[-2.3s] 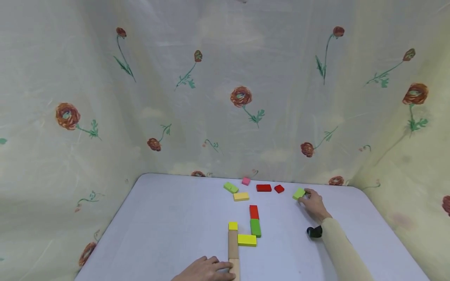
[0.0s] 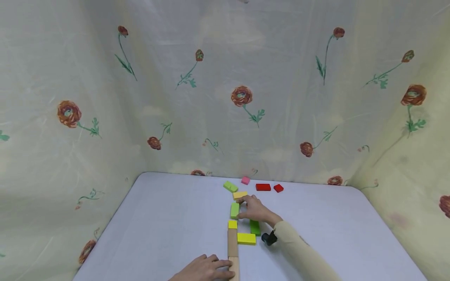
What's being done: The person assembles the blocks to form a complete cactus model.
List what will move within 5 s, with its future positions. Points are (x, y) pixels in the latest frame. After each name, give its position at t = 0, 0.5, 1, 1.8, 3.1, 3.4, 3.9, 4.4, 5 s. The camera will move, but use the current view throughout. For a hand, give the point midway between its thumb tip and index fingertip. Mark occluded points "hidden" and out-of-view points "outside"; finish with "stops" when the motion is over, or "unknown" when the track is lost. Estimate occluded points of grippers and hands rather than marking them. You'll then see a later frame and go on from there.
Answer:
red rectangular block: (263, 187) (263, 187) (263, 187) (263, 187) (263, 186) (264, 186) (264, 188) (245, 184) (226, 196)
right hand: (240, 205) (239, 206) (238, 207) (241, 203) (267, 183) (268, 183) (268, 186) (250, 181) (231, 191)

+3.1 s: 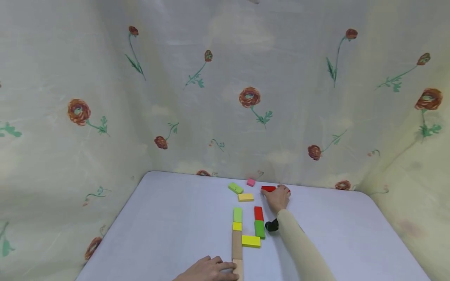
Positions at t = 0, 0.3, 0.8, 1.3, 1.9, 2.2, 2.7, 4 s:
red rectangular block: (269, 189) (270, 189) (270, 190) (251, 185) (231, 198) (233, 199) (239, 200) (238, 201)
right hand: (272, 186) (273, 186) (274, 189) (255, 183) (236, 192) (238, 194) (243, 194) (243, 196)

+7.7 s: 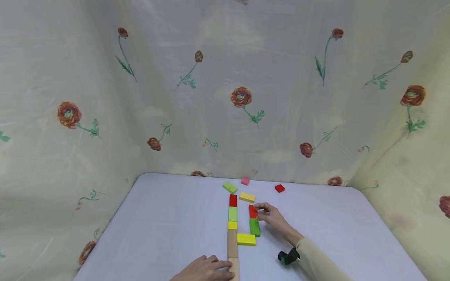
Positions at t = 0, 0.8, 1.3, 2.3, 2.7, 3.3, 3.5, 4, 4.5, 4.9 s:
small pink square block: (245, 181) (245, 181) (245, 181) (245, 181) (245, 182) (243, 185) (243, 186) (237, 189) (234, 191) (234, 191)
left hand: (236, 277) (240, 267) (242, 221) (248, 179) (249, 179) (248, 182) (248, 183) (242, 186) (239, 188) (239, 189)

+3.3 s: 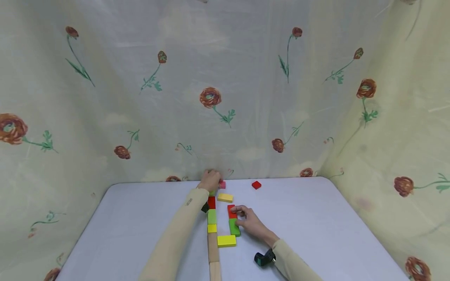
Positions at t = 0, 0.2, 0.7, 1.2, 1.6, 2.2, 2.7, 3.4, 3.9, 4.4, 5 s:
small pink square block: (221, 185) (222, 187) (215, 190) (212, 192) stops
light green rectangular block with marks: (212, 193) (212, 193) (212, 193) (212, 193) (212, 193) (212, 193) (212, 193) (212, 193) (212, 193) (202, 191) (198, 193)
left hand: (226, 182) (226, 183) (220, 186) (218, 189) (217, 189) (217, 189) (216, 190) (216, 187) (209, 180) (209, 185) (204, 187)

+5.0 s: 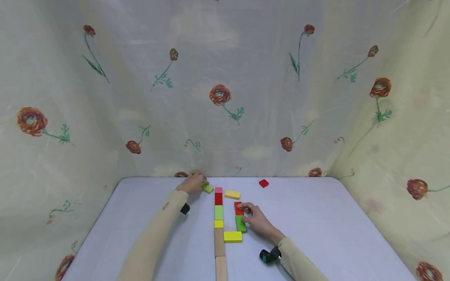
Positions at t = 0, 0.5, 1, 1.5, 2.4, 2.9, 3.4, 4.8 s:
light green rectangular block with marks: (207, 188) (200, 194) (195, 211) (199, 226) (203, 228) stops
left hand: (211, 184) (205, 191) (201, 207) (205, 221) (209, 224) (212, 224) (213, 223) (226, 261)

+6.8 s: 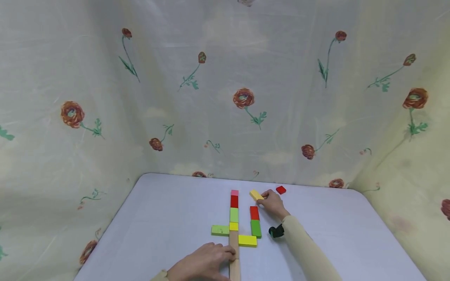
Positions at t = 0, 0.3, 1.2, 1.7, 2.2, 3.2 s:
pale yellow rectangular block: (257, 196) (260, 196) (259, 196) (259, 197) (259, 194) (214, 210)
right hand: (262, 196) (264, 197) (263, 191) (263, 193) (262, 190) (221, 204)

